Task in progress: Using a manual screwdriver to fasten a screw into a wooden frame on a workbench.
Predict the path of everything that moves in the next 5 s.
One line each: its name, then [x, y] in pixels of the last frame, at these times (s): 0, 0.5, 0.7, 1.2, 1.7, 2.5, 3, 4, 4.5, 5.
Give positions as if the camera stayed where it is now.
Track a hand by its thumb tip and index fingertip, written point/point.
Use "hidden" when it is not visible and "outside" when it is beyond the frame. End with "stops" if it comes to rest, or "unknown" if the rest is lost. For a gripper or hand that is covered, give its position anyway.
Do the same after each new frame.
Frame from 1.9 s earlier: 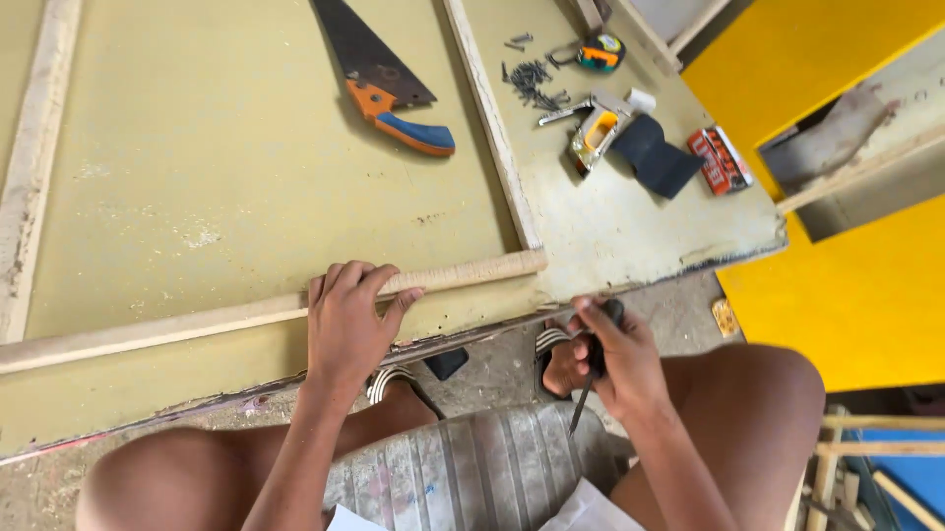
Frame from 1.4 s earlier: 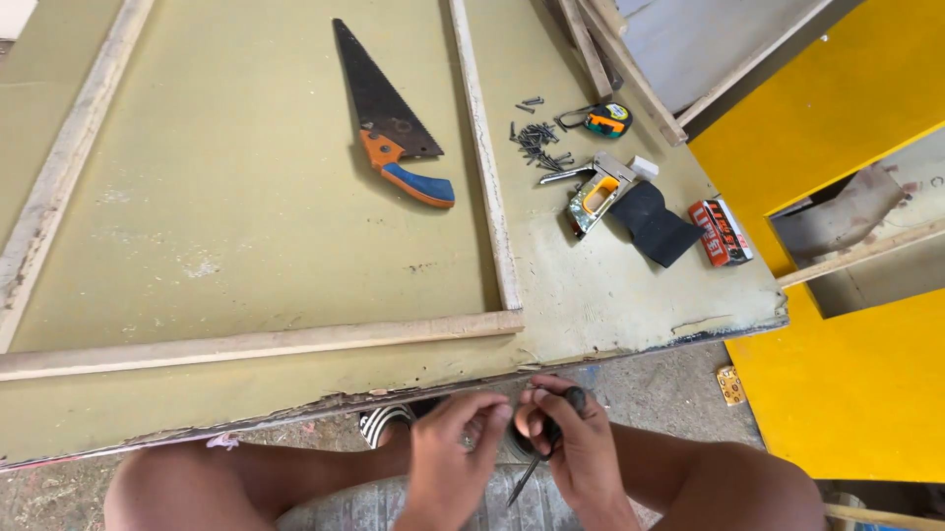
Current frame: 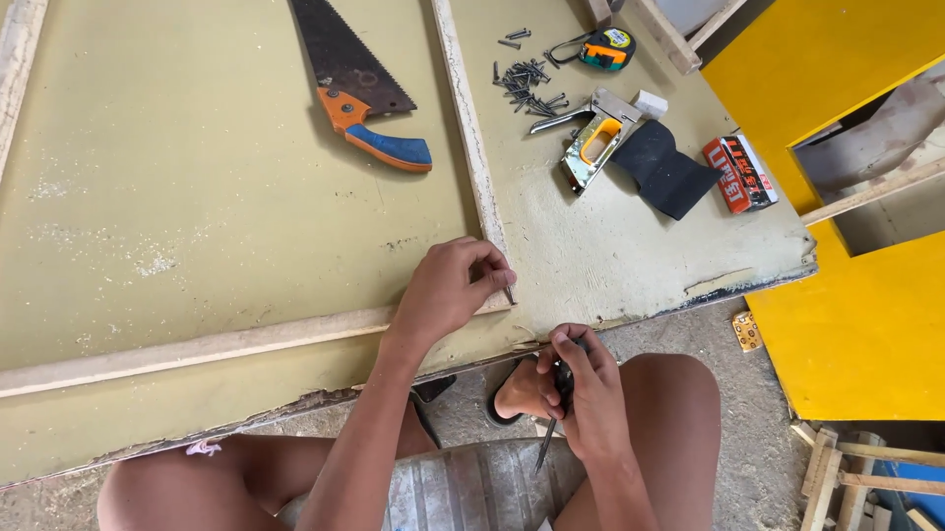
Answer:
black-handled screwdriver: [560, 398] [569, 392] [573, 374] [610, 337] [601, 323] [592, 334] [540, 407] [533, 407] [522, 414] [526, 414]
dark metal screw: [509, 294] [507, 282] [509, 293] [511, 298] [511, 295] [510, 286] [516, 330] [512, 326] [509, 319] [510, 318]
left hand: [514, 278]/[505, 283] [524, 294]/[509, 277] [519, 319]/[520, 281] [508, 292]/[512, 296] [500, 285]/[509, 289] [500, 280]/[506, 285] [521, 320]/[535, 294] [516, 329]/[526, 286] [514, 328]/[523, 289] [513, 326]/[510, 269]
right hand: [554, 334]/[556, 348] [578, 337]/[571, 341] [589, 331]/[578, 328] [677, 337]/[669, 340] [659, 331]/[659, 334] [632, 365]/[634, 355] [542, 427]/[537, 406] [534, 423]/[529, 404] [533, 410]/[509, 413] [536, 411]/[513, 427]

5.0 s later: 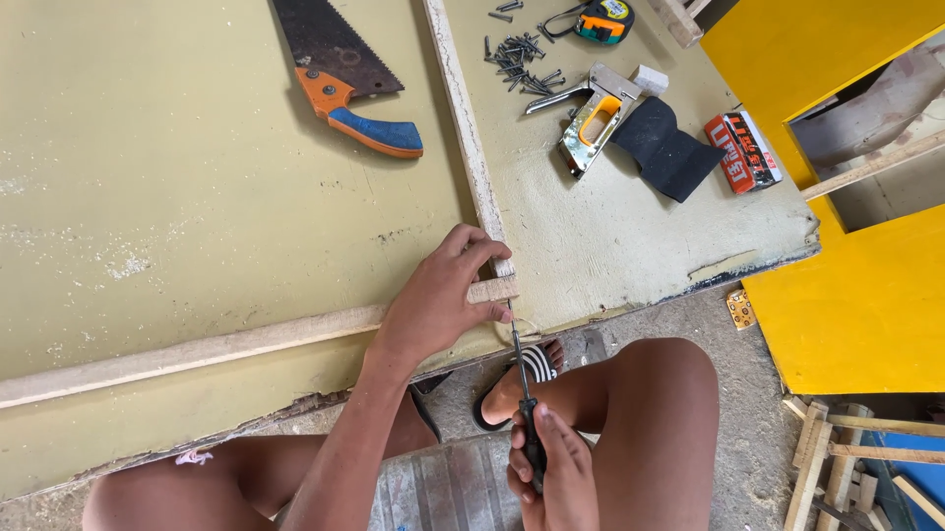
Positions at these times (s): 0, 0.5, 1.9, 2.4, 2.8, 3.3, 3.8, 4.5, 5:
black-handled screwdriver: [529, 409] [531, 408] [534, 403] [536, 391] [552, 372] [554, 381] [544, 392] [545, 396] [552, 400]
dark metal screw: [511, 313] [512, 311] [518, 315] [528, 311] [531, 308] [536, 324] [531, 319] [527, 322] [524, 324]
light wooden frame: [258, 339] [260, 340] [257, 343] [245, 345] stops
left hand: [515, 322]/[510, 261] [514, 317]/[512, 278] [523, 313]/[517, 275] [520, 312]/[515, 275] [519, 304]/[517, 272] [521, 318]/[528, 316] [509, 311]/[519, 314] [504, 313]/[525, 317] [496, 313]/[527, 319]
right hand: [539, 406]/[515, 422] [544, 403]/[514, 412] [548, 405]/[521, 411] [553, 390]/[513, 400] [564, 368]/[527, 372] [551, 391]/[550, 371] [541, 406]/[543, 388] [539, 409]/[542, 391] [551, 415]/[553, 393]

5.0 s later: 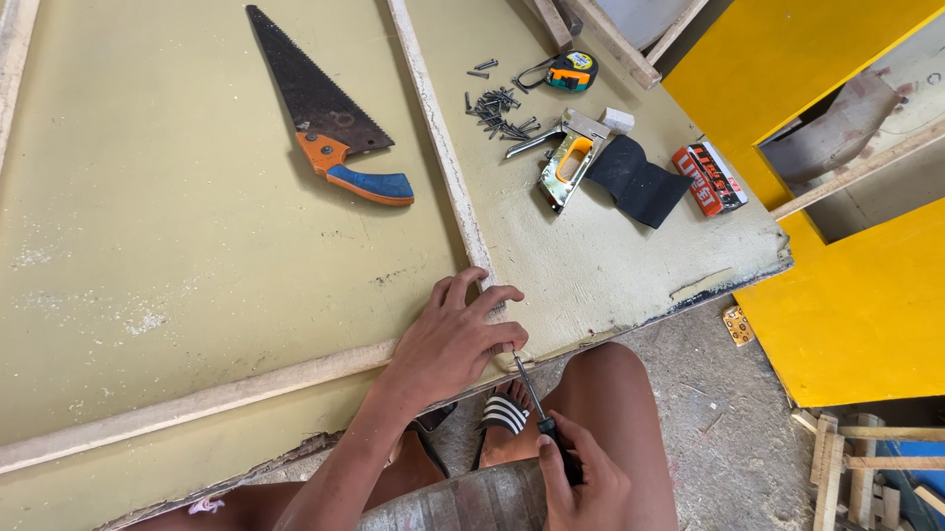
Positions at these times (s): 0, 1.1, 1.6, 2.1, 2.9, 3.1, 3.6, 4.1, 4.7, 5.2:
black-handled screwdriver: [546, 425] [533, 428] [525, 431] [525, 430] [526, 429] [525, 431] [532, 434] [533, 432] [545, 425] [541, 427]
light wooden frame: [254, 388] [269, 386] [275, 384] [272, 384] [273, 383] [276, 382] [276, 383] [275, 384] [276, 380] [285, 377]
left hand: [487, 343]/[516, 347] [496, 347]/[505, 352] [494, 343]/[509, 317] [501, 349]/[515, 335] [497, 339]/[498, 283] [498, 339]/[497, 286] [499, 342]/[513, 295] [502, 349]/[513, 343] stops
right hand: [547, 439]/[547, 418] [539, 439]/[523, 424] [519, 436]/[519, 424] [518, 436]/[518, 424] [521, 436]/[515, 444] [529, 433]/[512, 435] [545, 418]/[516, 428] [539, 438]/[544, 439] stops

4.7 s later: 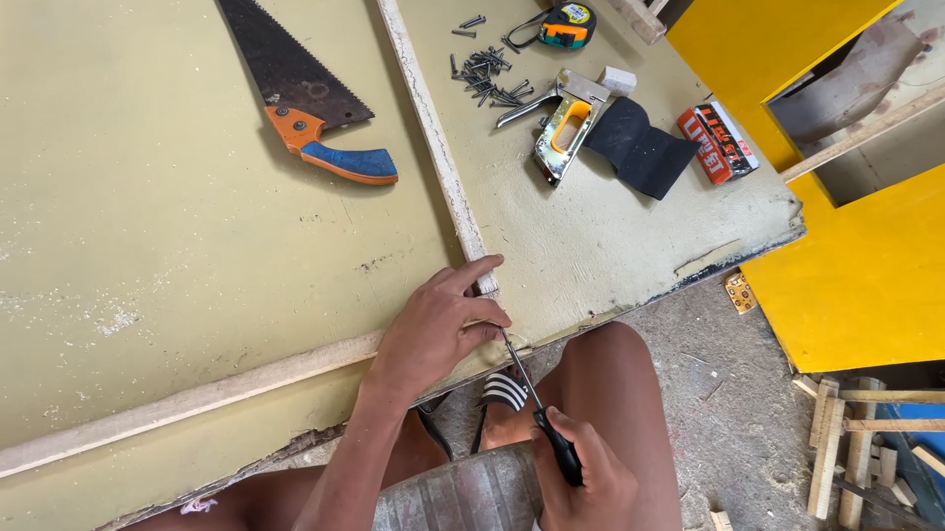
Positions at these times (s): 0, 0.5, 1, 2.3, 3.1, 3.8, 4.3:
light wooden frame: [254, 381] [264, 376] [254, 376] [248, 376] [247, 379] [270, 364] [277, 356]
left hand: [496, 336]/[507, 328] [495, 332]/[506, 331] [491, 325]/[500, 326] [495, 331]/[506, 324] [494, 343]/[515, 336] [484, 313]/[503, 267] [473, 309]/[504, 275]
right hand: [538, 432]/[543, 426] [531, 431]/[539, 428] [540, 415]/[540, 435] [556, 400]/[554, 421] [527, 436]/[546, 413] [538, 414]/[539, 408] [553, 411]/[551, 431]

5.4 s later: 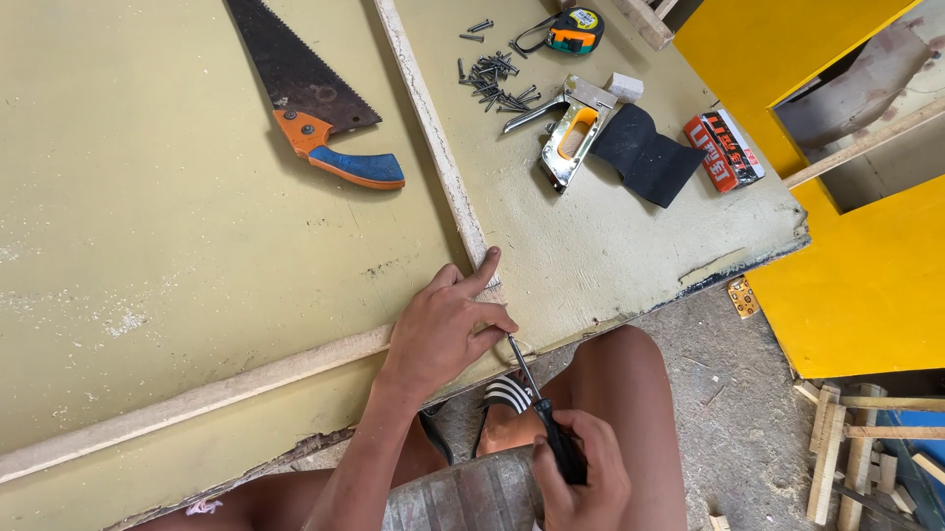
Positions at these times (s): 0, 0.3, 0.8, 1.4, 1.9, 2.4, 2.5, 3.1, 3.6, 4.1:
black-handled screwdriver: [543, 409] [545, 406] [553, 390] [528, 418] [534, 417] [541, 452] [535, 457] stops
dark metal screw: [509, 336] [511, 335] [507, 323] [505, 340] [506, 338] [513, 376] [512, 379] [503, 366] stops
light wooden frame: [254, 381] [263, 376] [271, 367] [290, 358] [289, 355] [257, 417] [254, 425] [244, 433] [231, 435] [231, 436]
left hand: [503, 331]/[512, 333] [506, 328]/[513, 332] [485, 313]/[522, 285] [485, 312]/[507, 281] [488, 312]/[515, 286] [499, 373]/[523, 369] [496, 376]/[521, 378] [495, 380]/[502, 351] [493, 381]/[505, 321] [494, 379]/[506, 321]
right hand: [542, 440]/[553, 421] [543, 427]/[556, 412] [563, 416]/[553, 388] [532, 430]/[531, 428] [551, 418]/[526, 408] [538, 471]/[541, 470] [537, 475]/[535, 470] [534, 464]/[532, 477] [541, 458]/[516, 475] [549, 451]/[518, 482]

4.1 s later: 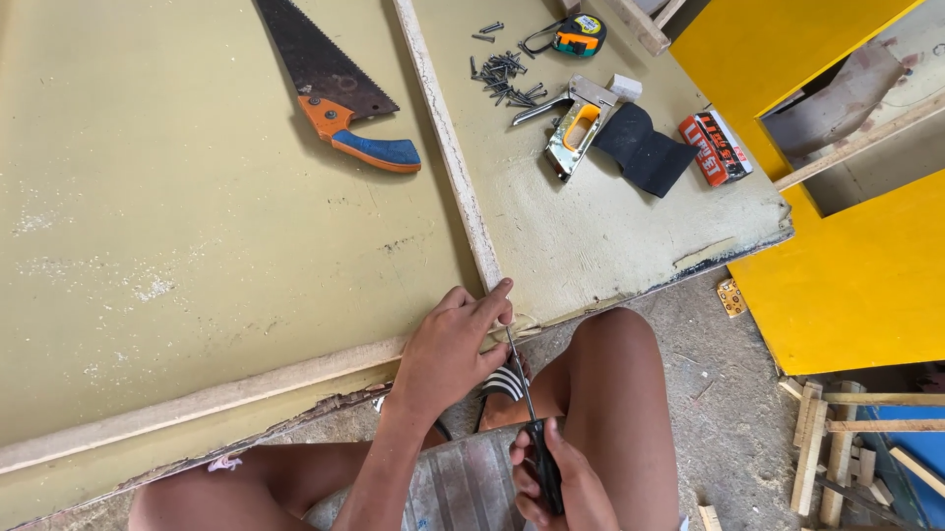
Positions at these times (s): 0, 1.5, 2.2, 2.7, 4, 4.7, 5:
light wooden frame: [258, 385] [264, 384] [258, 387] [261, 387] [285, 376] [267, 385] [270, 386]
left hand: [501, 344]/[514, 290] [498, 341]/[512, 287] [498, 340]/[512, 288] [502, 350]/[511, 340] [496, 341]/[516, 281] [510, 352]/[519, 294] [513, 351]/[520, 292]
right hand: [550, 415]/[520, 444] [546, 419]/[523, 444] [545, 419]/[536, 435] [544, 433]/[538, 425] [535, 439]/[544, 439] [551, 420]/[521, 449] [539, 445]/[532, 431]

